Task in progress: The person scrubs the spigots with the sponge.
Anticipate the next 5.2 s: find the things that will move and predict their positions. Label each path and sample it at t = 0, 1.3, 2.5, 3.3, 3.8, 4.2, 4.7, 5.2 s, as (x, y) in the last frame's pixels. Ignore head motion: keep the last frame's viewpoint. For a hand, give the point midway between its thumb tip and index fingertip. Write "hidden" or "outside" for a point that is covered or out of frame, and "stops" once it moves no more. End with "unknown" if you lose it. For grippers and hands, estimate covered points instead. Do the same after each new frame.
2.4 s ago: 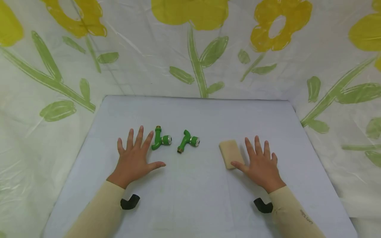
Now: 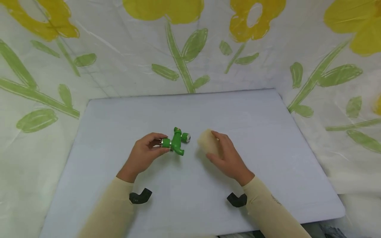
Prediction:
green spigot: (175, 143) (182, 147) (184, 148) (182, 147) (188, 151) (186, 149) (183, 145) (190, 150)
beige sponge: (208, 143) (197, 155) (199, 151) (195, 158) (201, 143) (198, 145) (194, 154) (203, 140)
left hand: (164, 144) (180, 150) (181, 150) (180, 149) (182, 150) (183, 149) (181, 146) (182, 149)
right hand: (208, 143) (198, 153) (199, 152) (195, 156) (200, 145) (198, 146) (195, 154) (202, 143)

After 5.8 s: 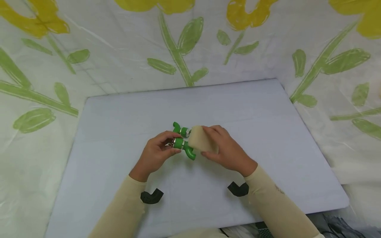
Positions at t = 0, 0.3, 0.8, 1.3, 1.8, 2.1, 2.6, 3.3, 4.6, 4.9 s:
beige sponge: (201, 139) (198, 143) (200, 139) (197, 138) (197, 136) (199, 134) (194, 138) (196, 144) (198, 132) (193, 136)

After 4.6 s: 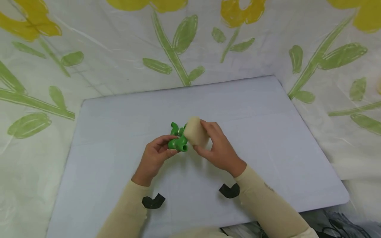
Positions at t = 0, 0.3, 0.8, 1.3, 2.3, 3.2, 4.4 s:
green spigot: (180, 142) (177, 142) (178, 139) (176, 139) (173, 134) (182, 136) (175, 133)
beige sponge: (195, 132) (190, 136) (193, 130) (190, 134) (187, 137) (199, 128) (193, 139)

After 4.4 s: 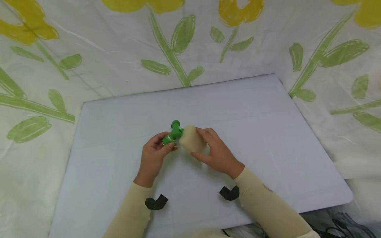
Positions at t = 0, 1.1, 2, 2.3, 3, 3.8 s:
green spigot: (174, 134) (164, 141) (168, 137) (173, 135) (184, 143) (174, 148)
beige sponge: (192, 140) (194, 139) (196, 137) (198, 136) (195, 130) (187, 139)
left hand: (170, 139) (164, 141) (166, 138) (171, 141) (179, 147) (179, 148)
right hand: (191, 142) (194, 140) (195, 139) (197, 137) (194, 133) (190, 139)

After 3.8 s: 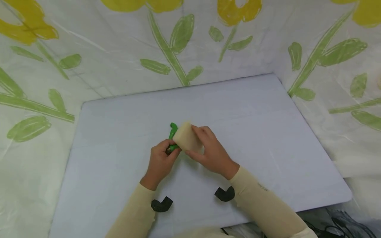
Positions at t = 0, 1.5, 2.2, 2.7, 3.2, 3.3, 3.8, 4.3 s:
green spigot: (173, 147) (183, 154) (173, 151) (173, 150) (172, 150) (179, 150) (170, 150) (172, 150)
beige sponge: (186, 138) (194, 146) (191, 155) (190, 153) (189, 153) (192, 145) (185, 145) (185, 141)
left hand: (178, 147) (178, 153) (176, 152) (175, 151) (174, 151) (174, 151) (171, 151) (170, 151)
right hand: (189, 137) (191, 147) (191, 153) (190, 152) (189, 153) (193, 147) (188, 146) (188, 142)

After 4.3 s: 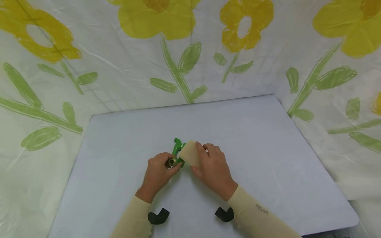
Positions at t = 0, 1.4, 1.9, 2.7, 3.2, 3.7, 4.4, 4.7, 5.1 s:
green spigot: (177, 162) (180, 158) (178, 159) (146, 147) (145, 154) (147, 153) (147, 151) stops
beige sponge: (190, 153) (192, 146) (190, 150) (204, 147) (206, 150) (206, 151) (211, 149) (215, 149) (217, 150)
left hand: (174, 163) (170, 159) (171, 159) (134, 143) (136, 145) (140, 145) (162, 140) (185, 147) (187, 149)
right hand: (193, 155) (193, 149) (192, 152) (205, 148) (207, 151) (207, 152) (211, 151) (216, 151) (217, 151)

